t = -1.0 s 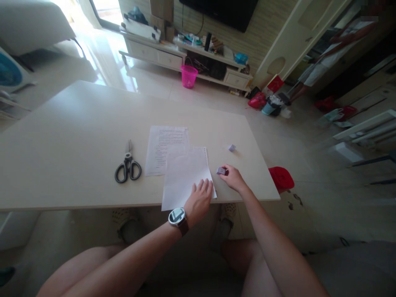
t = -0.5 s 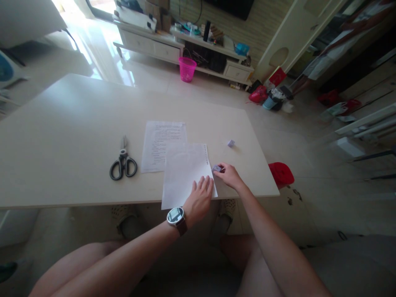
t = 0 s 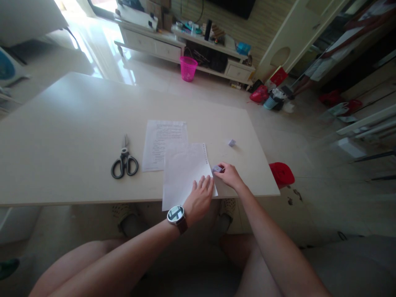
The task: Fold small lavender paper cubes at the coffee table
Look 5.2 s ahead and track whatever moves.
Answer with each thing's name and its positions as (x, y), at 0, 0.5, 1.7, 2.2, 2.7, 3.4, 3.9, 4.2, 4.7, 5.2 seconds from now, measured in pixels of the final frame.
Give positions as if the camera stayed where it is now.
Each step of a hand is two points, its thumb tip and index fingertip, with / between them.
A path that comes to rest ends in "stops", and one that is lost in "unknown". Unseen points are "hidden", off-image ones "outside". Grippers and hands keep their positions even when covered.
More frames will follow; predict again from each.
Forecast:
small folded lavender paper cube: (217, 169) (216, 171) (217, 177) (214, 176) (212, 175) (212, 174) (211, 174) (215, 174) (222, 167) (225, 166)
right hand: (215, 173)/(215, 170) (214, 175)/(213, 171) (212, 177)/(216, 175) (211, 175)/(214, 173) (210, 174)/(214, 173) (212, 176)/(213, 173) (211, 176)/(212, 173) (213, 174)/(215, 173) (220, 171)/(221, 166) (222, 167)/(224, 167)

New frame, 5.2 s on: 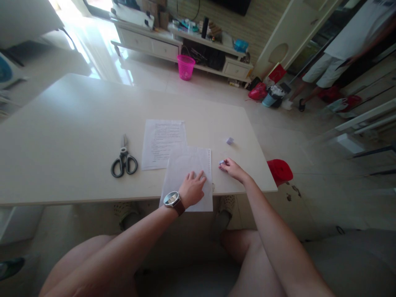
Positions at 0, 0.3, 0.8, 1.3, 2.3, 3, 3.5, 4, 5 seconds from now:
small folded lavender paper cube: (223, 163) (229, 156) (220, 169) (220, 171) (217, 172) stops
left hand: (200, 191)/(205, 179) (200, 192)/(206, 180) (203, 214)/(209, 180) (209, 196)/(215, 180) (207, 197)/(212, 184) (201, 200)/(208, 183) (203, 198)/(209, 183) (207, 187)/(215, 171) (206, 190)/(215, 171)
right hand: (220, 165)/(222, 165) (226, 158)/(227, 156) (217, 172)/(218, 170) (220, 174)/(218, 172) (215, 175)/(214, 170) (213, 173)/(216, 172) (212, 172)/(215, 171) stops

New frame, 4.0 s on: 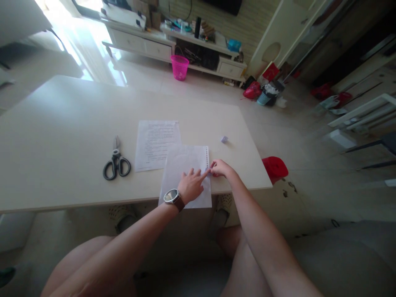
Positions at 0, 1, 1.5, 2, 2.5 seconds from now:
small folded lavender paper cube: (210, 170) (210, 170) (216, 162) (221, 163) (224, 156)
left hand: (202, 186)/(209, 170) (201, 189)/(209, 170) (196, 193)/(206, 178) stops
right hand: (208, 173)/(210, 169) (206, 173)/(210, 168) (213, 165)/(216, 162) (219, 167)/(219, 165) (222, 159)/(223, 156)

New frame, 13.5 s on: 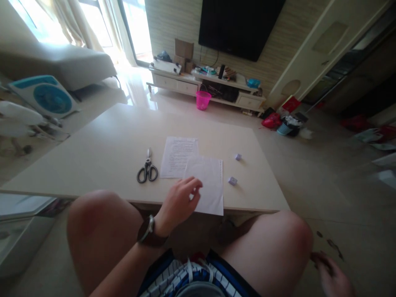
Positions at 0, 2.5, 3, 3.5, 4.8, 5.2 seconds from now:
blank white sheet with perforated edge: (204, 185) (204, 185) (204, 185) (204, 185) (202, 178) (202, 173)
right hand: (313, 254)/(309, 256) (242, 172)/(241, 172) (238, 174)/(235, 175) (236, 175)/(235, 176) (229, 180)/(229, 180) (229, 178)/(228, 177)

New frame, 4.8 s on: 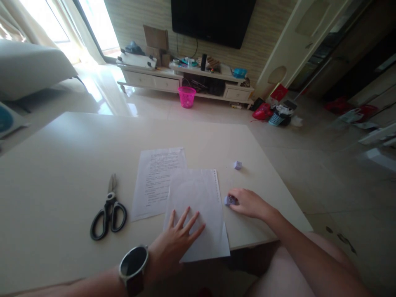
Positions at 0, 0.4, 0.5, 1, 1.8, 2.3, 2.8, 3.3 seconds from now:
small folded lavender paper cube: (230, 200) (232, 202) (231, 204) (230, 198) (227, 201) (225, 204) (223, 207) (220, 205)
blank white sheet with perforated edge: (196, 212) (195, 209) (194, 209) (193, 203) (193, 205) (192, 211) stops
left hand: (174, 268)/(206, 226) (183, 252)/(202, 221) (184, 251)/(201, 222) (187, 238)/(204, 221) (187, 240)/(206, 222) (196, 257)/(205, 233) (203, 240)/(210, 219) (203, 241)/(210, 220)
right hand: (233, 205)/(233, 205) (233, 206)/(231, 203) (234, 207)/(230, 203) (232, 201)/(231, 198) (224, 204)/(227, 201) (225, 210)/(220, 203) (221, 205)/(224, 204) (218, 203)/(220, 203)

